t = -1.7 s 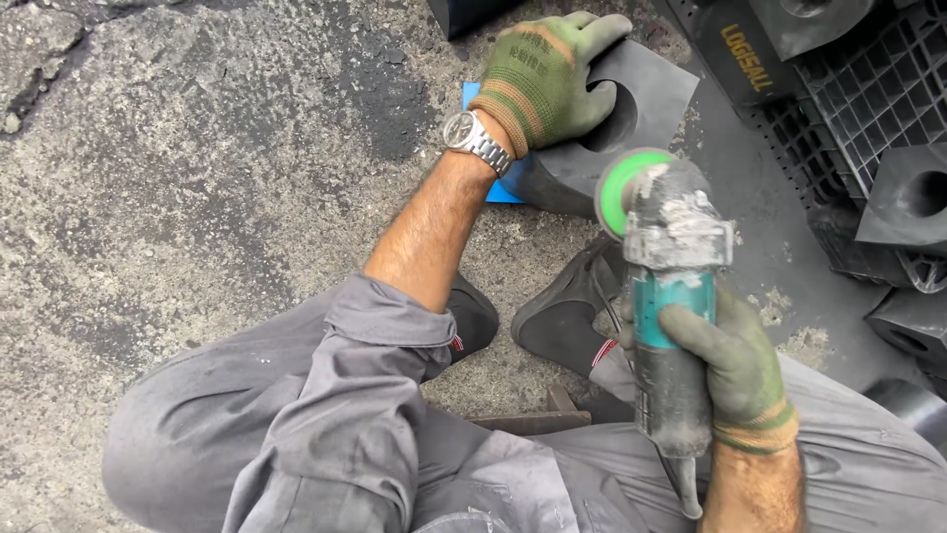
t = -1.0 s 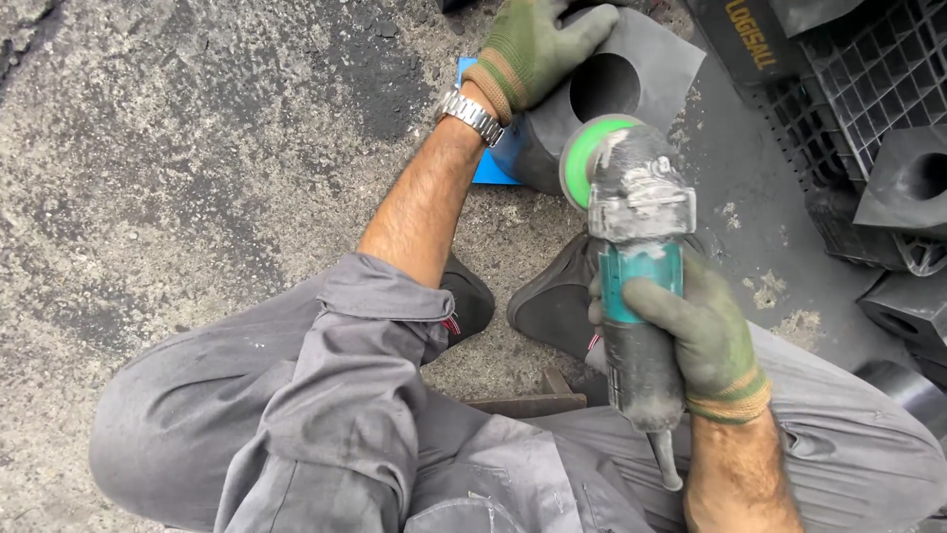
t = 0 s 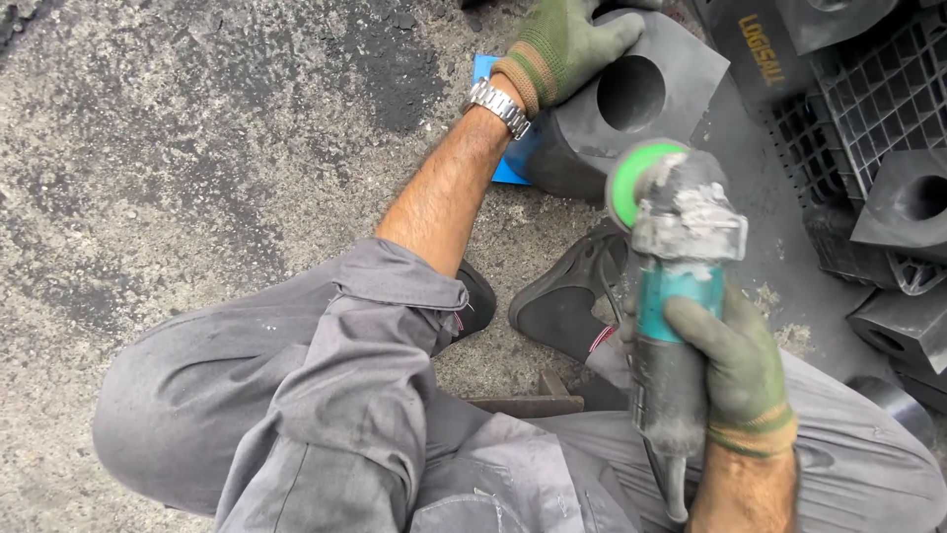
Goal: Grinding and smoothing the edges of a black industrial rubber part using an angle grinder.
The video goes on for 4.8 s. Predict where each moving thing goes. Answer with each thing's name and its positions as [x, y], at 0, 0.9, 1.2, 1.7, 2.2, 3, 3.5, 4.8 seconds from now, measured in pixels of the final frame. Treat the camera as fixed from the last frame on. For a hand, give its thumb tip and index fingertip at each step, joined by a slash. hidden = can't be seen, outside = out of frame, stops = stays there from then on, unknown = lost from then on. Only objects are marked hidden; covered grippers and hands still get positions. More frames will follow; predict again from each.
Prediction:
teal angle grinder with green disc: [681, 281] [701, 292] [691, 286] [791, 252] [721, 239] [718, 237] [717, 233] [744, 234]
left hand: [632, 25]/[618, 5] [634, 26]/[641, 4] [634, 24]/outside [664, 213]/[677, 190] [703, 288]/[697, 285] [706, 285]/[696, 286] [713, 287]/[696, 277] [743, 294]/[739, 264]
right hand: [670, 300]/[646, 269] [697, 313]/[665, 293] [695, 314]/[666, 278] [808, 260]/[759, 237] [736, 237]/[696, 238] [731, 237]/[690, 233] [737, 234]/[692, 230] [732, 253]/[724, 223]

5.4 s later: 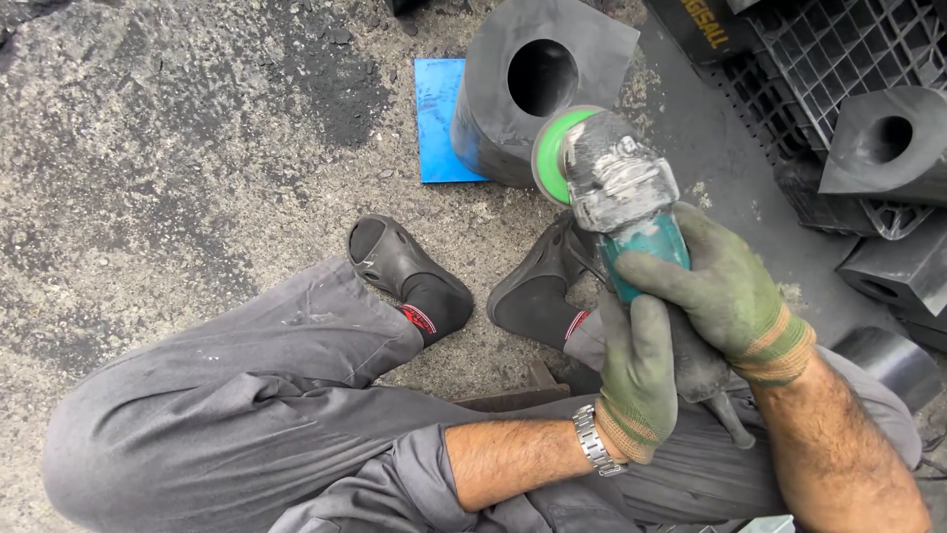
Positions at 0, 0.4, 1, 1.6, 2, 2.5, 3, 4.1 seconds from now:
teal angle grinder with green disc: [639, 240] [640, 239] [676, 247] [639, 235] [634, 237] [666, 247] [655, 233] [650, 253]
left hand: [653, 302]/[654, 265] [653, 302]/[656, 266] [676, 306]/[672, 271] [641, 301]/[650, 263] [637, 300]/[638, 268] [660, 306]/[660, 278] [666, 295]/[661, 273] [655, 308]/[648, 271]
right hand: [637, 259]/[640, 231] [635, 262]/[636, 233] [664, 263]/[654, 234] [638, 260]/[631, 221] [627, 265]/[628, 231] [646, 265]/[642, 230] [649, 247]/[640, 226] [639, 273]/[648, 227]

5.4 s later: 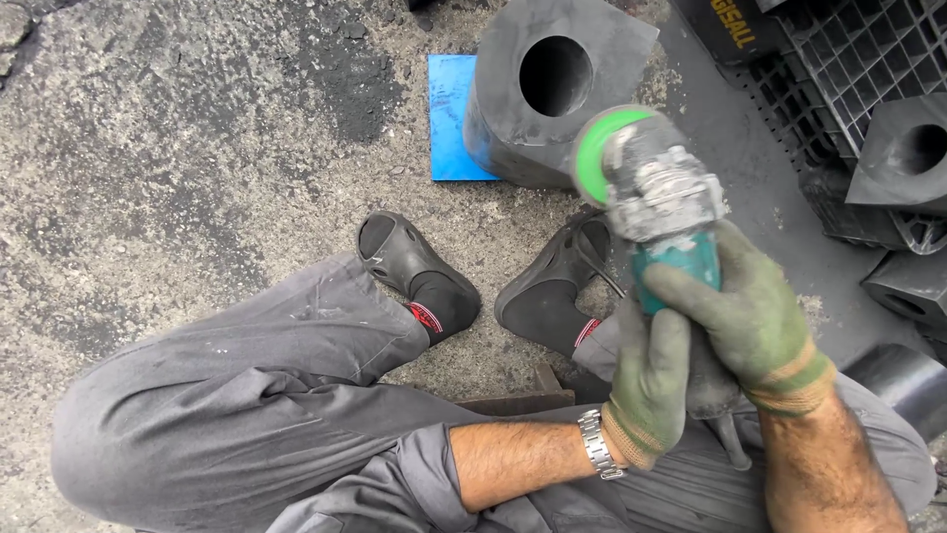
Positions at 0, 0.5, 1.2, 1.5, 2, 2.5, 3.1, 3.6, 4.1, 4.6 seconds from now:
teal angle grinder with green disc: [672, 252] [685, 257] [697, 249] [683, 252] [681, 250] [645, 247] [674, 256] [692, 252] [733, 246] [723, 231]
left hand: [664, 313]/[669, 275] [685, 319]/[686, 286] [690, 316]/[684, 278] [677, 311]/[672, 274] [682, 316]/[673, 276] [655, 306]/[650, 266] [669, 315]/[665, 274] [681, 311]/[673, 278] [749, 326]/[714, 277] [727, 299]/[718, 267]
right hand: [652, 279]/[662, 240] [669, 273]/[667, 241] [681, 267]/[675, 237] [668, 269]/[665, 239] [671, 266]/[665, 235] [642, 268]/[643, 227] [660, 274]/[657, 233] [672, 270]/[671, 238] [720, 250]/[715, 223] [705, 225]/[710, 213]

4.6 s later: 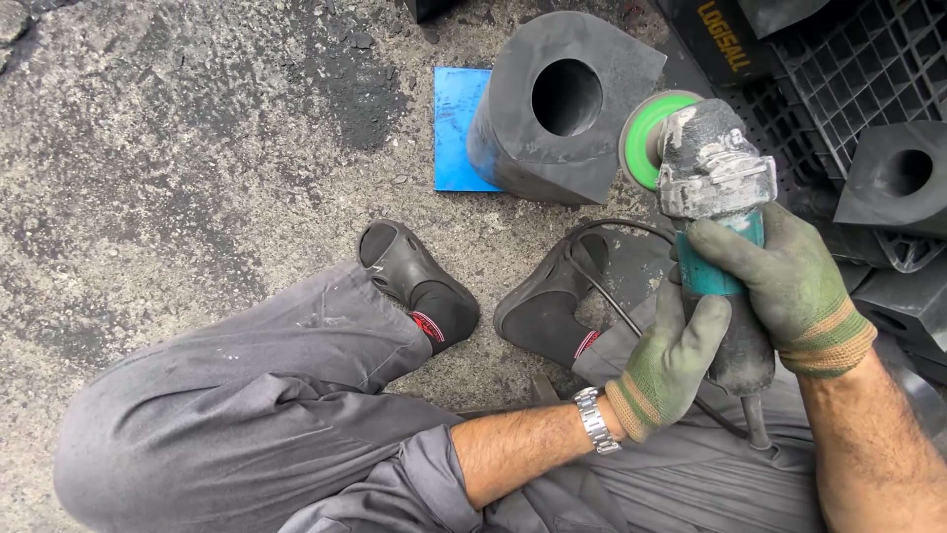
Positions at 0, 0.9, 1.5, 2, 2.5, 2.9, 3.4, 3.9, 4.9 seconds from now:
teal angle grinder with green disc: [718, 235] [660, 252] [697, 249] [676, 249] [646, 243] [664, 256] [662, 249] [668, 257] [676, 266]
left hand: [722, 302]/[712, 271] [669, 311]/[669, 269] [690, 311]/[697, 284] [686, 312]/[691, 282] [660, 314]/[659, 274] [681, 319]/[678, 283] [679, 316]/[675, 274] [680, 324]/[675, 285] [685, 338]/[672, 289]
right hand: [701, 229]/[705, 218] [644, 252]/[656, 232] [667, 246]/[664, 233] [655, 248]/[661, 230] [630, 250]/[647, 225] [655, 253]/[654, 232] [650, 252]/[652, 230] [654, 259]/[659, 236] [664, 269]/[668, 249]

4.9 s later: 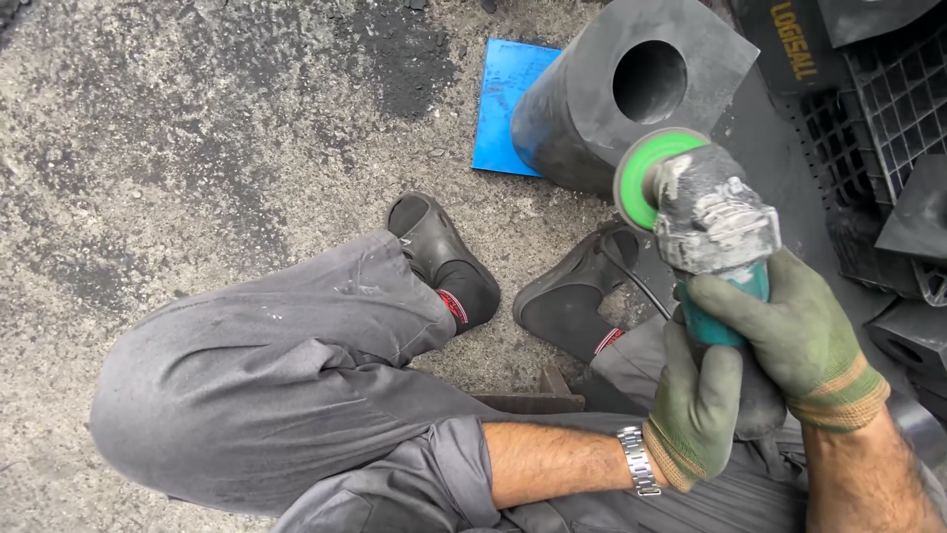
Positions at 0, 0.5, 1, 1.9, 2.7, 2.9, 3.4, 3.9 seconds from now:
teal angle grinder with green disc: [722, 278] [720, 276] [767, 270] [755, 262] [749, 273] [738, 284] [736, 273] [736, 268]
left hand: [731, 351]/[713, 301] [722, 344]/[710, 292] [752, 339]/[726, 313] [744, 331]/[736, 295] [740, 341]/[725, 306] [735, 343]/[725, 309] [736, 337]/[730, 308] [733, 337]/[727, 289]
right hand: [711, 280]/[711, 261] [701, 281]/[707, 256] [748, 272]/[744, 252] [737, 258]/[736, 244] [723, 277]/[733, 249] [717, 281]/[728, 247] [714, 273]/[721, 247] [710, 275]/[722, 244]

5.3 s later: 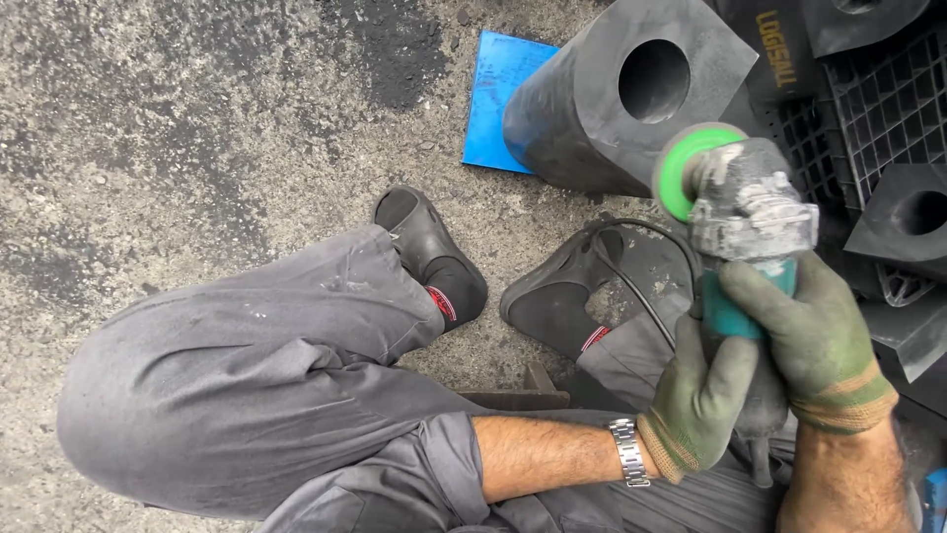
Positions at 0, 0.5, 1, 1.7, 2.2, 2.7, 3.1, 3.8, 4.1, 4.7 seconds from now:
teal angle grinder with green disc: [749, 275] [712, 264] [683, 258] [726, 264] [705, 250] [700, 233] [735, 259] [679, 206] [733, 239] [710, 218]
left hand: [746, 337]/[725, 315] [713, 331]/[703, 292] [695, 324]/[687, 287] [733, 328]/[717, 287] [717, 313]/[703, 272] [712, 301]/[701, 258] [735, 325]/[722, 284] [691, 274]/[688, 237] [726, 305]/[716, 272] [717, 282]/[713, 248]
right hand: [735, 264]/[732, 248] [700, 260]/[703, 242] [673, 263]/[673, 224] [716, 254]/[703, 233] [693, 244]/[686, 214] [691, 233]/[688, 203] [723, 249]/[714, 235] [666, 205]/[666, 188] [716, 230]/[706, 222] [699, 207]/[694, 201]

